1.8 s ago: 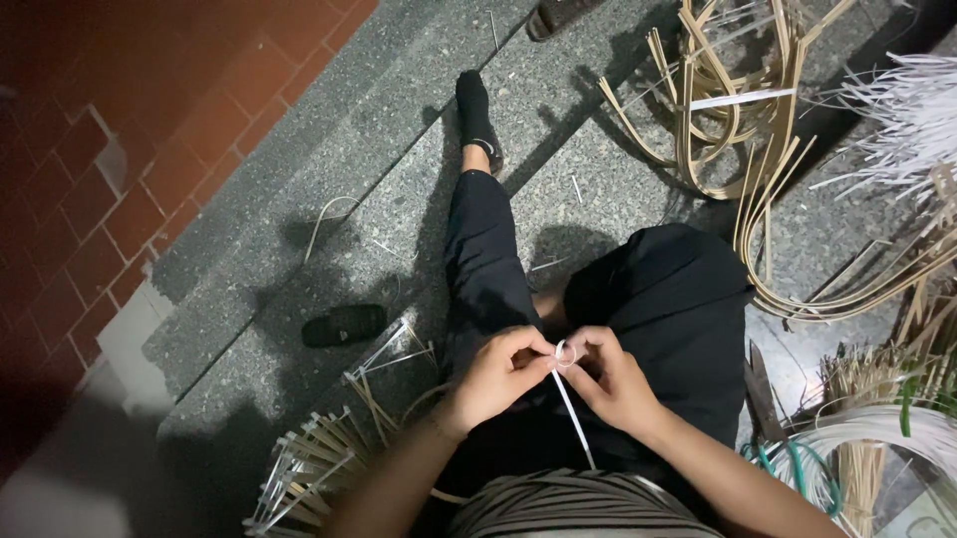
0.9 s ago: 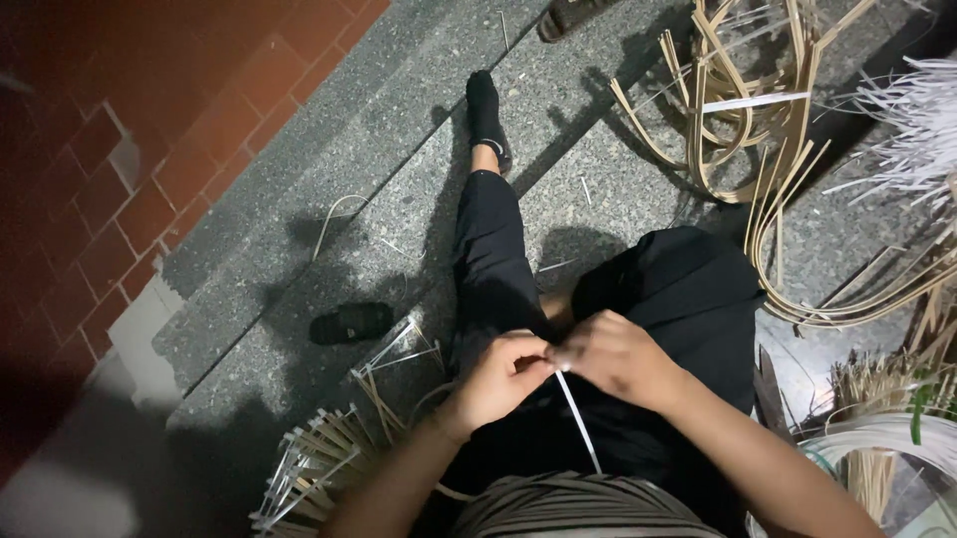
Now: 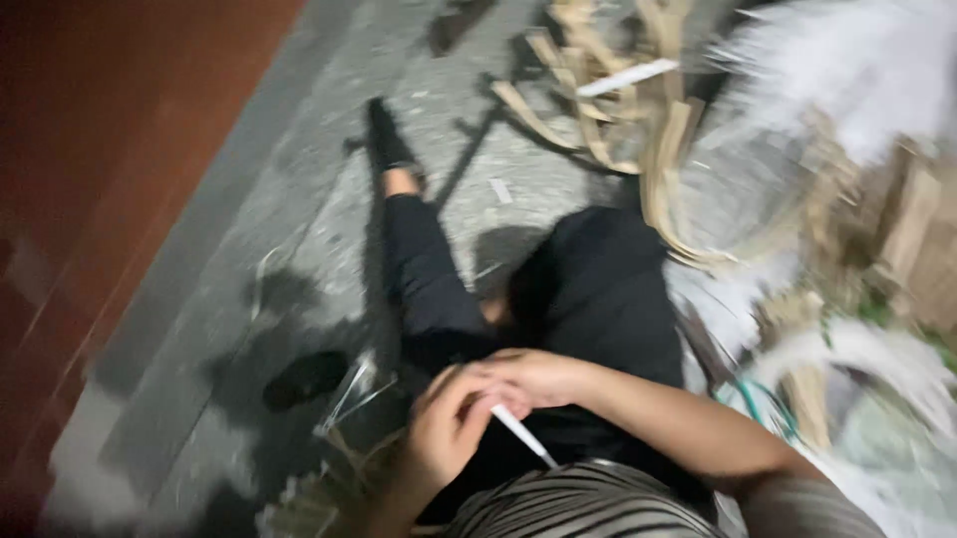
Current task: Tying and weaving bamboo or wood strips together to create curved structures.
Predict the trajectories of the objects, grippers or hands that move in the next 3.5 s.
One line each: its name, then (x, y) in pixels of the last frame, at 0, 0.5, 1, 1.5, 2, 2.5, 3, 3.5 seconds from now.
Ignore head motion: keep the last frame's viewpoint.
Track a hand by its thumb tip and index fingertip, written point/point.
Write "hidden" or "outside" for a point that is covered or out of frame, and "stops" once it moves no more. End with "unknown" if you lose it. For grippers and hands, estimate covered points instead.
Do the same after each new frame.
U-shaped bamboo frame with white crossbar: (522, 433) (497, 426) (447, 269) (457, 291) (537, 306) (521, 313) (355, 377) (367, 374)
green-handled scissors: (733, 383) (733, 383) (748, 378) (676, 411) (734, 400) (741, 403) (748, 407) (755, 411)
left hand: (493, 399)/(494, 385) (469, 396)/(479, 375) (516, 337)/(516, 322) (555, 375)/(547, 364) (437, 257)/(447, 242) (443, 300)/(443, 279) (308, 402)/(287, 391) (354, 405)/(343, 401)
right hand: (478, 364)/(478, 390) (592, 354)/(576, 357) (759, 420)/(761, 372) (659, 445)/(672, 387) (743, 417)/(763, 389) (588, 297)/(574, 327) (740, 270)/(741, 259) (715, 271)/(720, 266)

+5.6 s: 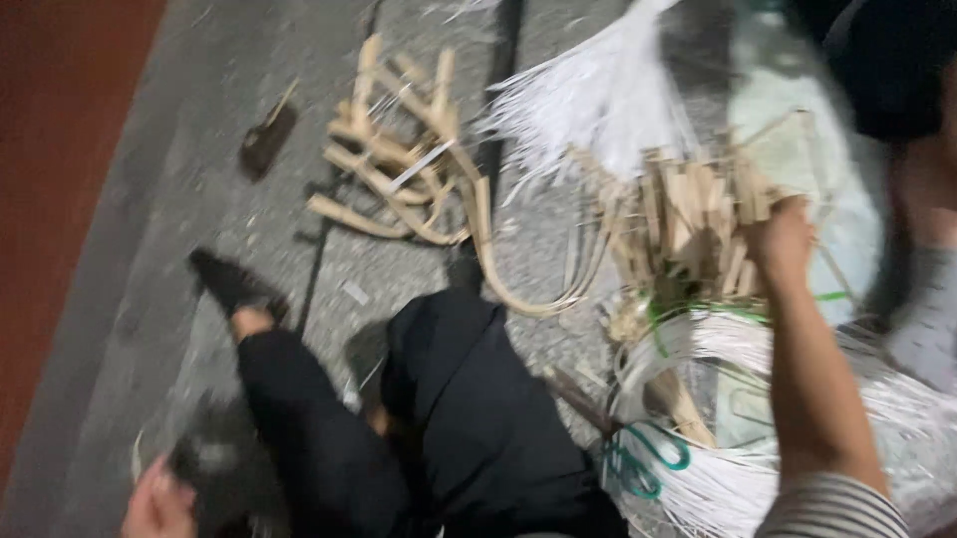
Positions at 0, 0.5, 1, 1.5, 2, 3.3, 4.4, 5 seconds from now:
short bamboo strip with bent ends: (778, 187) (443, 429) (428, 465) (409, 504) (407, 519) (420, 513) (403, 518) (414, 498)
long white binding strip: hidden hidden hidden hidden hidden hidden (428, 377) (402, 369)
left hand: (169, 477)/(165, 460) (249, 496)/(256, 468) (313, 495)/(318, 471) (373, 478)/(377, 465) (392, 480)/(390, 472) (390, 465)/(384, 457) (384, 473)/(376, 468) (390, 451)/(389, 441)
right hand: (751, 223)/(773, 212) (435, 457)/(432, 449) (417, 478)/(430, 496) (414, 513)/(431, 526) (396, 529)/(392, 515) (597, 305)/(616, 305) (686, 241)/(673, 230) (410, 447)/(406, 439)

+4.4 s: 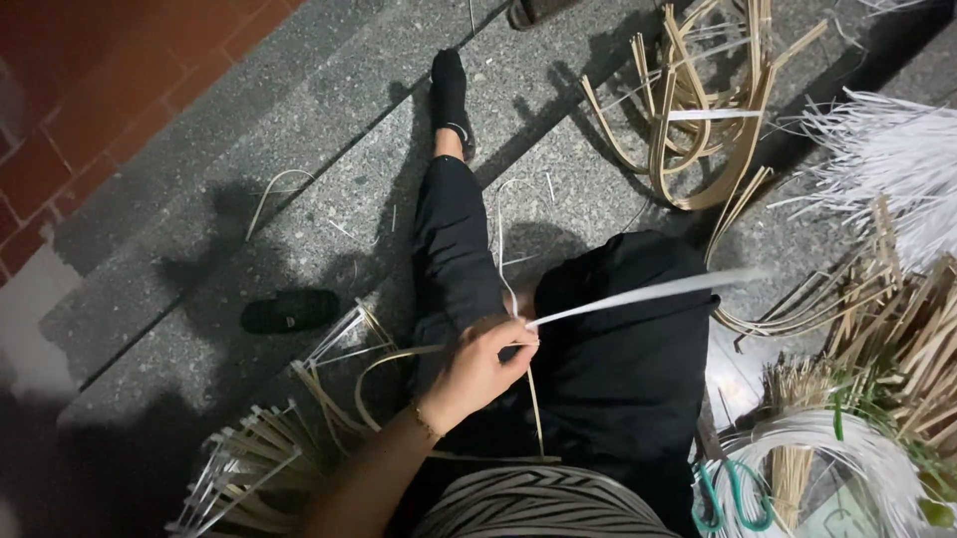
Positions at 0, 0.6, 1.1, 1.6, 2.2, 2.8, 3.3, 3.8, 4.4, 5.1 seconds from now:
long white binding strip: (636, 294) (604, 272) (559, 277) (556, 280) (532, 273) (635, 295) (547, 291) (531, 301) (547, 305) (528, 292)
left hand: (534, 348)/(531, 340) (537, 334)/(536, 325) (534, 334)/(539, 317) (550, 349)/(554, 334) (549, 343)/(549, 340) (556, 358)/(548, 353) (524, 346)/(533, 337) (534, 347)/(540, 338) (530, 352)/(542, 343) (514, 350)/(521, 344)
right hand: (887, 334)/(874, 316) (575, 343)/(576, 333) (560, 338)/(553, 327) (561, 318)/(558, 315) (571, 364)/(568, 359) (558, 340)/(551, 339) (547, 347)/(546, 349) (544, 383)/(552, 380) (549, 393)/(548, 390) (520, 360)/(517, 362)

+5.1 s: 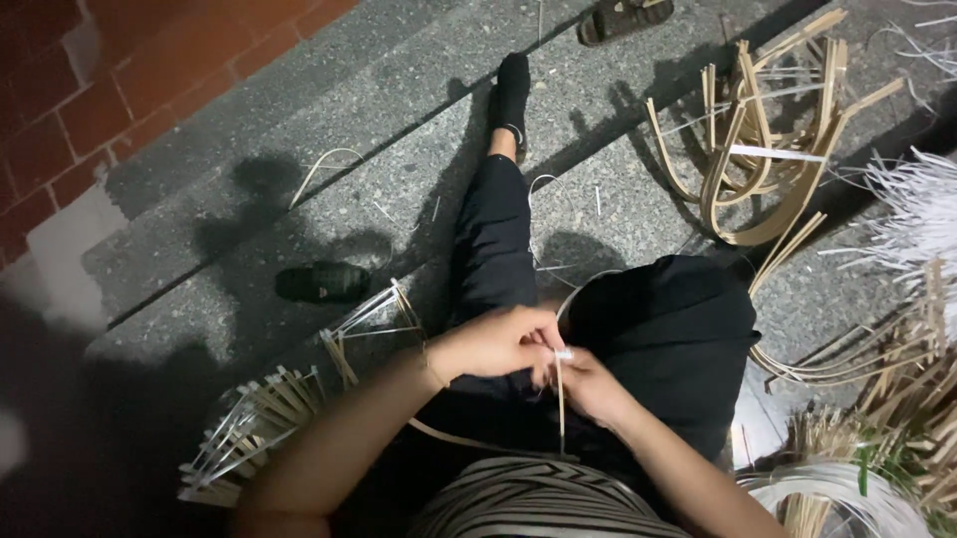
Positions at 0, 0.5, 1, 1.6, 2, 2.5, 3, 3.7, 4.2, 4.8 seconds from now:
short bamboo strip with bent ends: (561, 400) (554, 391) (564, 400) (569, 415) (555, 379) (559, 404) (522, 321) (582, 393) (576, 390) (564, 369)
long white binding strip: (567, 302) (680, 344) (726, 296) (674, 264) (620, 286) (667, 263) (770, 336) (698, 245) (633, 304) (661, 358)
left hand: (548, 356)/(555, 351) (542, 341)/(544, 337) (568, 353)/(555, 340) (564, 379)/(562, 372) (546, 351)/(552, 340) (543, 358)/(556, 347) (502, 282)/(500, 275) (541, 352)/(544, 354) (520, 355)/(532, 353) (489, 327)/(504, 311)
right hand: (550, 369)/(546, 370) (782, 365)/(771, 371) (640, 374)/(638, 395) (546, 315)/(555, 333) (544, 419)/(540, 392) (554, 321)/(543, 340) unknown

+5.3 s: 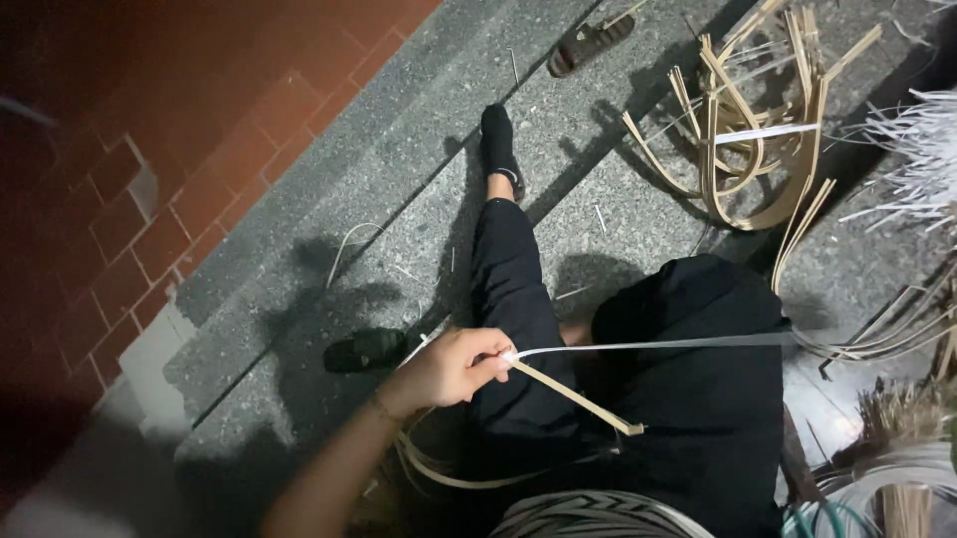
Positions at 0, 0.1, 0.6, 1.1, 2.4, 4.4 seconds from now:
short bamboo strip with bent ends: (576, 398) (578, 396) (547, 385) (571, 414) (586, 446) (572, 427)
long white binding strip: (665, 344) (668, 351) (671, 296) (555, 369) (680, 367) (598, 483)
left hand: (509, 362)/(514, 364) (512, 368)/(517, 368) (510, 383)/(505, 378) (510, 405)/(502, 397) (512, 408)/(517, 410) (502, 413)/(490, 404)

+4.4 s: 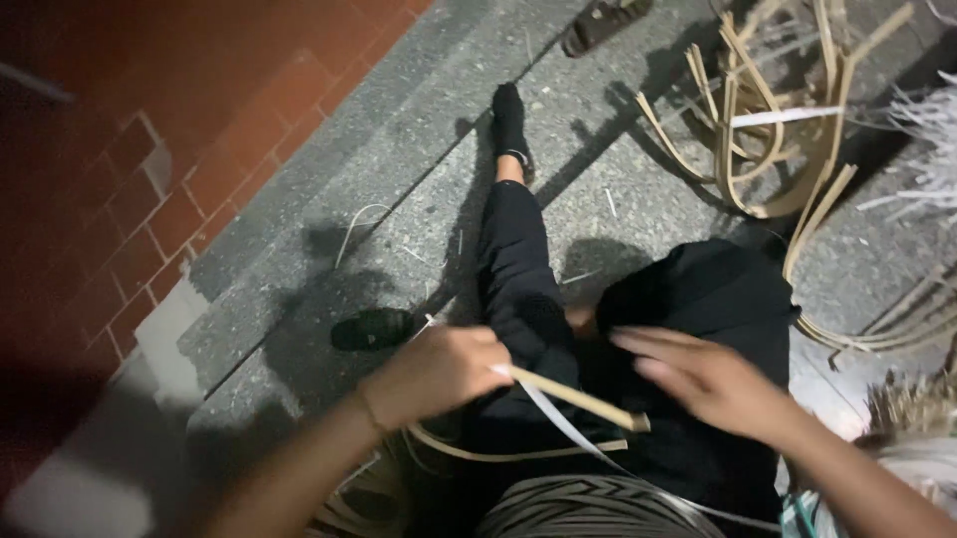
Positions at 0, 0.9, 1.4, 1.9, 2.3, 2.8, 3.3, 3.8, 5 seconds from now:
short bamboo strip with bent ends: (574, 398) (581, 394) (606, 419) (607, 423) (590, 371) (603, 408) (601, 412) (598, 422) (599, 395)
long white binding strip: (598, 453) (658, 401) (539, 378) (544, 382) (539, 403) (547, 412) (625, 458) (658, 436) (551, 417)
left hand: (505, 381)/(493, 372) (522, 386)/(509, 378) (534, 378)/(525, 373) (540, 382)/(532, 378) (530, 363)/(523, 358) (540, 382)/(532, 377) (533, 390)/(520, 384) (539, 396)/(535, 389) (540, 375)/(524, 377)
right hand: (659, 384)/(631, 358) (571, 330)/(569, 345) (551, 382)/(543, 388) (554, 386)/(555, 398) (556, 430)/(539, 424) (560, 435)/(543, 438) (553, 410)/(533, 413) (562, 379)/(557, 388) (575, 452)/(553, 441)

